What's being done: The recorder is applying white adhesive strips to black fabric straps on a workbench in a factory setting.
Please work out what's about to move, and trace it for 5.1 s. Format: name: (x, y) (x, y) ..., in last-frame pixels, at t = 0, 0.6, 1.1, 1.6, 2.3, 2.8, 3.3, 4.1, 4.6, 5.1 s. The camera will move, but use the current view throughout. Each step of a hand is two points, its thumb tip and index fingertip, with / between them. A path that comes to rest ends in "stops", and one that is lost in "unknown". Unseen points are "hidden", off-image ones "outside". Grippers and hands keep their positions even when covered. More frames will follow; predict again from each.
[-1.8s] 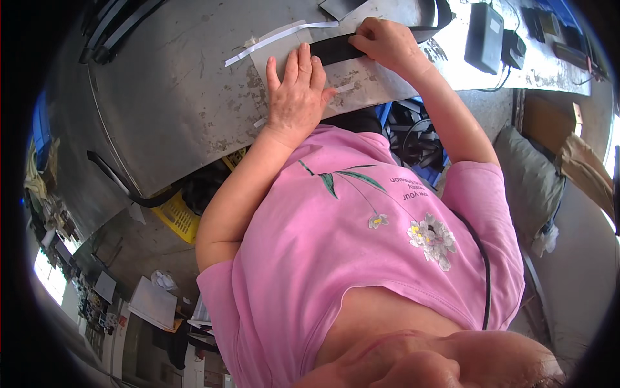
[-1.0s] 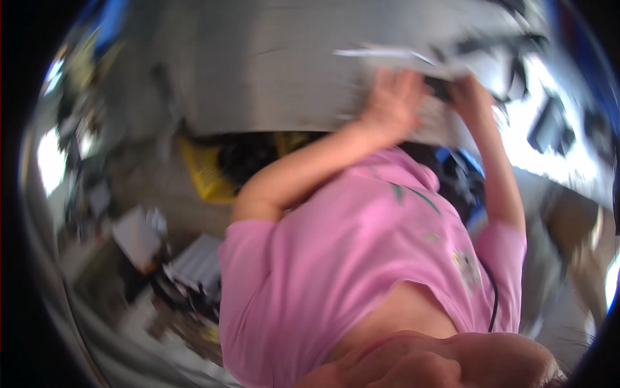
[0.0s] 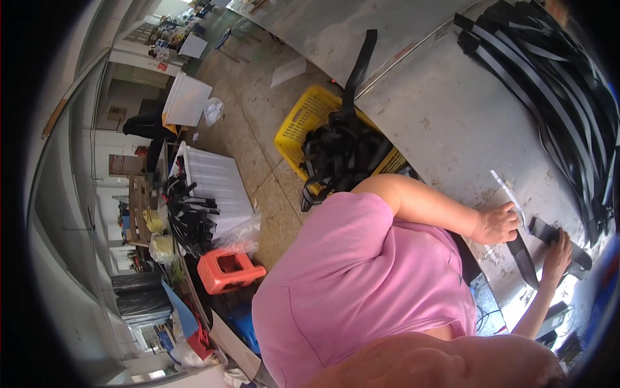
black strap with grey stripe: (530, 276) (542, 252) (553, 274) (531, 265) (537, 295) (537, 295) (541, 287) (537, 277) stops
left hand: (504, 240)/(506, 233) (537, 196)/(552, 179) (520, 214)/(524, 208) (485, 205)/(492, 200) (476, 240)/(495, 222) (475, 241)/(497, 220) (479, 241)/(500, 220) (490, 221)/(498, 207) (510, 234)/(506, 229) (494, 241)/(505, 225)
right hand: (557, 243)/(565, 230) (584, 252)/(592, 243) (516, 246)/(521, 234) (500, 245)/(512, 228) (521, 246)/(525, 240) (522, 244)/(527, 242) (515, 225)/(515, 227) (513, 224)/(512, 232) (516, 222)/(516, 228) (514, 229)/(519, 224)

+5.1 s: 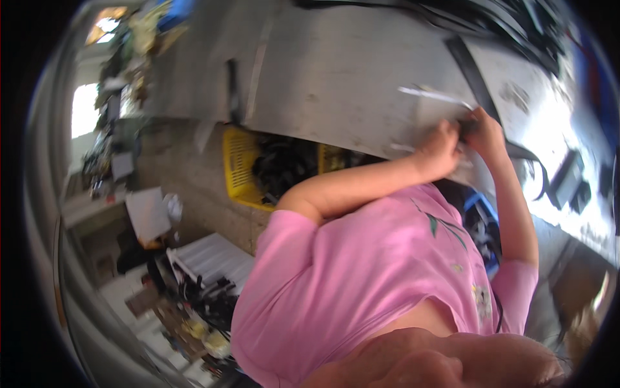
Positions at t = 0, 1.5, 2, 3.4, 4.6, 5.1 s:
black strap with grey stripe: (524, 153) (530, 163) (525, 158) (480, 171) (421, 18) (421, 18)
black strap with grey stripe: (234, 114) (234, 114) (234, 114) (234, 114) (234, 96) (260, 43)
left hand: (456, 151)/(455, 130) (453, 174)/(460, 136) (458, 160)/(462, 127) (337, 121)/(339, 115) (249, 97)/(238, 103) (274, 38)/(270, 33)
right hand: (469, 126)/(469, 117) (486, 146)/(495, 128) (468, 166)/(476, 135) (482, 41)/(488, 33) (547, 67)/(551, 61) (384, 79)/(379, 59)

